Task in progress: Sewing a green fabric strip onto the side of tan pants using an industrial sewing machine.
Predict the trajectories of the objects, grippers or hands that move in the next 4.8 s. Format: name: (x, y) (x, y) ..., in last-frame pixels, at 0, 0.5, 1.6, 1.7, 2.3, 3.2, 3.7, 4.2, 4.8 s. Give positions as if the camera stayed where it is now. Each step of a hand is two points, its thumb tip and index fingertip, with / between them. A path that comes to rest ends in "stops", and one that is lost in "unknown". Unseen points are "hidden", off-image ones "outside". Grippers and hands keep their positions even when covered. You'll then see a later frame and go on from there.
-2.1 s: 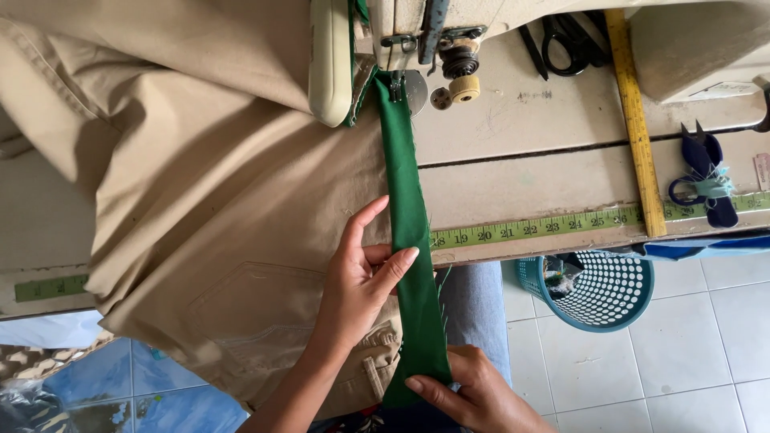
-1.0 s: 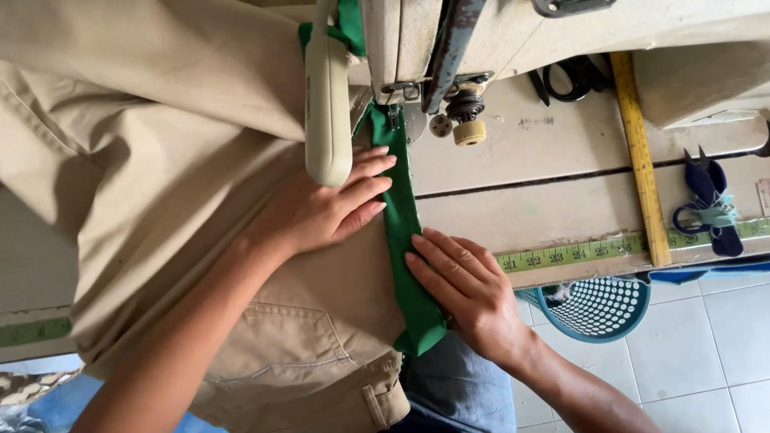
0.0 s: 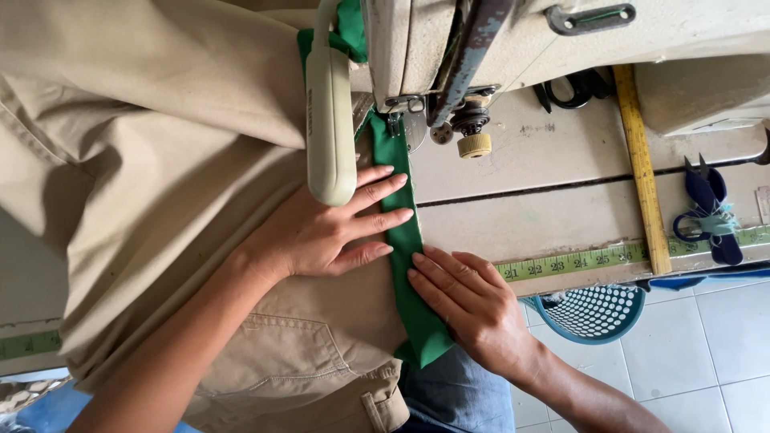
tan pants: (217, 204) (209, 194) (211, 172) (209, 168) (208, 136) (270, 289) (267, 208) (252, 249) (157, 298)
green fabric strip: (402, 231) (398, 211) (399, 200) (398, 193) (394, 171) (404, 242) (424, 235) (424, 268) (424, 259)
left hand: (389, 247)/(411, 215) (380, 271)/(415, 226) (375, 207)/(407, 176) (376, 200)/(406, 168) (367, 183)/(401, 150) (237, 260)/(251, 239) outside (178, 394)/(162, 390) outside
right hand: (434, 298)/(409, 274) (428, 302)/(408, 271) (430, 256)/(404, 238) (428, 253)/(404, 232) (426, 231)/(403, 208) (497, 362)/(484, 345) (441, 342)/(436, 314) (437, 368)/(430, 362) (439, 380)/(432, 359)

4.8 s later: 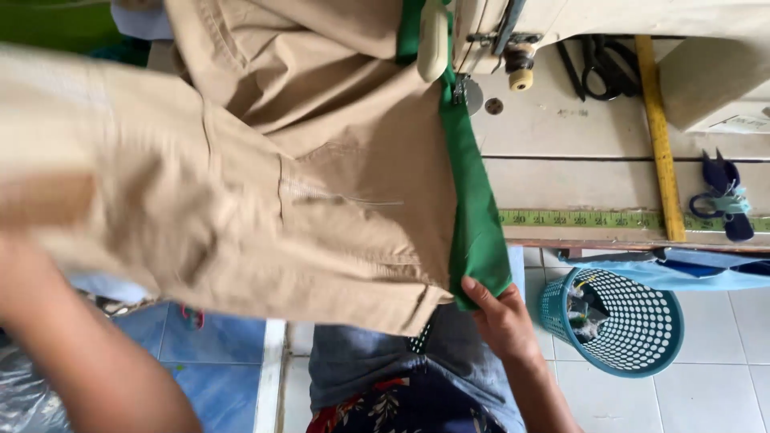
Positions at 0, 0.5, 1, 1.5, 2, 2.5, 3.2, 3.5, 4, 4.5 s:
tan pants: (265, 192) (377, 166) (318, 116) (329, 128) (338, 133) (334, 129) (335, 132) (337, 128) (340, 124) (344, 123)
green fabric strip: (469, 180) (470, 181) (466, 184) (521, 177) (494, 170) (494, 170) (494, 170) (497, 166) (504, 162) (471, 174)
left hand: (154, 142)/(136, 121) (359, 102)/(380, 87) (389, 228)/(361, 234) (442, 249)/(452, 190) (435, 203)/(442, 195) (426, 204)/(452, 186) (467, 233)/(482, 194) (470, 235)/(485, 203) (465, 206)/(482, 179) (472, 186)/(454, 151)
right hand: (467, 284)/(463, 270) (454, 288)/(451, 281) (443, 282)/(445, 287) (564, 269)/(545, 256) (469, 245)/(439, 238) (474, 239)/(469, 250) (478, 264)/(486, 278) (531, 214)/(541, 219) (527, 211)/(534, 210) (469, 252)/(478, 259)

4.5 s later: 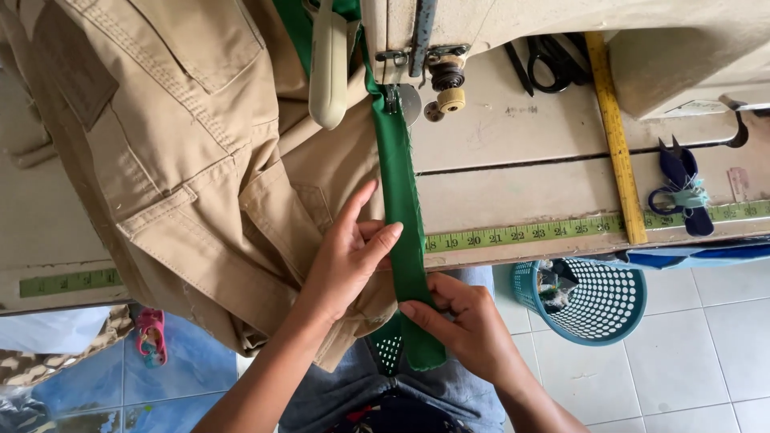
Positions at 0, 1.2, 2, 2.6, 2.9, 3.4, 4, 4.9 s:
tan pants: (223, 174) (219, 178) (226, 171) (227, 171) (223, 178) (226, 167) (221, 143) (222, 147)
green fabric strip: (401, 204) (398, 190) (398, 176) (395, 171) (391, 170) (389, 170) (389, 154) (406, 166)
left hand: (397, 230)/(377, 180) (386, 197)/(395, 181) (396, 205)/(405, 174) (394, 219)/(407, 185) (391, 213)/(405, 186) (384, 192)/(401, 165) (372, 150)/(394, 132) (378, 153)/(395, 135)
right hand: (404, 308)/(416, 313) (414, 234)/(402, 220) (422, 220)/(405, 211) (416, 230)/(402, 215) (415, 229)/(397, 210) (409, 208)/(394, 192) (402, 184)/(390, 173) unknown

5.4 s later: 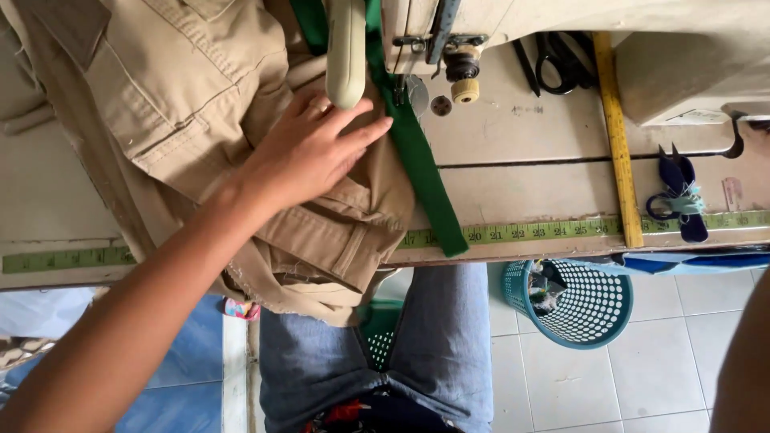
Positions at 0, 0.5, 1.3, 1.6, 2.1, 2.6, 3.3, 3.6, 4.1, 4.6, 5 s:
tan pants: (217, 132) (219, 150) (205, 148) (190, 126) (208, 142) (230, 127) (229, 145) (231, 148) (226, 150) (218, 150) (219, 149)
green fabric strip: (416, 156) (427, 166) (434, 137) stops
left hand: (357, 155)/(388, 130) (355, 269)/(362, 271) (299, 187)/(299, 186) (279, 166)/(276, 169) (325, 178)/(321, 181) (368, 242)/(357, 224) (377, 255)/(407, 218) (366, 255)/(378, 242) (365, 251)/(378, 244) (411, 250)/(397, 210) (400, 250)/(418, 215)

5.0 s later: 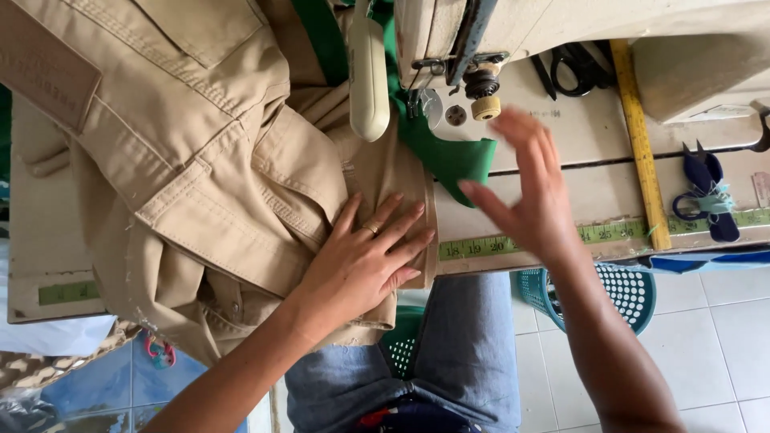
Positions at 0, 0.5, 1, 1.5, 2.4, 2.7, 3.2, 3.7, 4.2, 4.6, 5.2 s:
tan pants: (229, 180) (240, 176) (240, 177) (241, 181) (240, 182) (248, 183) (245, 183) (251, 167) stops
green fabric strip: (445, 154) (428, 171) (433, 173) (426, 178) (424, 178) (431, 180) (441, 185) (435, 172) (406, 176) (429, 183) (433, 186)
left hand: (416, 270)/(431, 234) (413, 249)/(430, 237) (420, 218)/(404, 180) (414, 219)/(393, 177) (425, 245)/(401, 192) (428, 244)/(402, 194) (409, 168)/(432, 153) (398, 186)/(432, 150) (376, 170)/(417, 133) (398, 182)/(432, 154) (408, 189)/(436, 165)
right hand: (458, 189)/(486, 138) (440, 244)/(446, 252) (430, 259)/(429, 263) (415, 267)/(412, 280) (455, 251)/(449, 236) (448, 255)/(434, 250) (467, 254)/(450, 245) (458, 249)/(444, 240) (429, 209)/(425, 184) (433, 223)/(427, 201) (433, 223)/(427, 201)

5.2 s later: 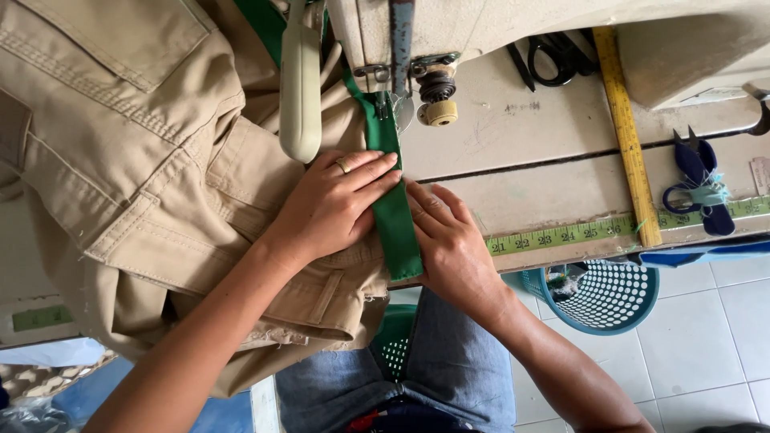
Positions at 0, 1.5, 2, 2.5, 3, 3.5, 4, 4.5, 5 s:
green fabric strip: (391, 198) (387, 192) (379, 155) (378, 159) (375, 155) (377, 159) (360, 157) (357, 158) (361, 153)
left hand: (371, 199)/(399, 173) (367, 186)/(390, 170) (374, 201)/(387, 190) (380, 216)/(397, 201) (371, 215)/(395, 196) (379, 232)/(398, 214) (353, 214)/(365, 191) (343, 213)/(358, 192) (345, 215)/(364, 192)
right hand: (396, 235)/(389, 213) (388, 228)/(384, 215) (418, 223)/(410, 194) (412, 220)/(396, 215) (427, 221)/(418, 197) (404, 249)/(416, 230) (373, 258)/(384, 195) (395, 204)/(373, 191) (374, 196)/(364, 208)

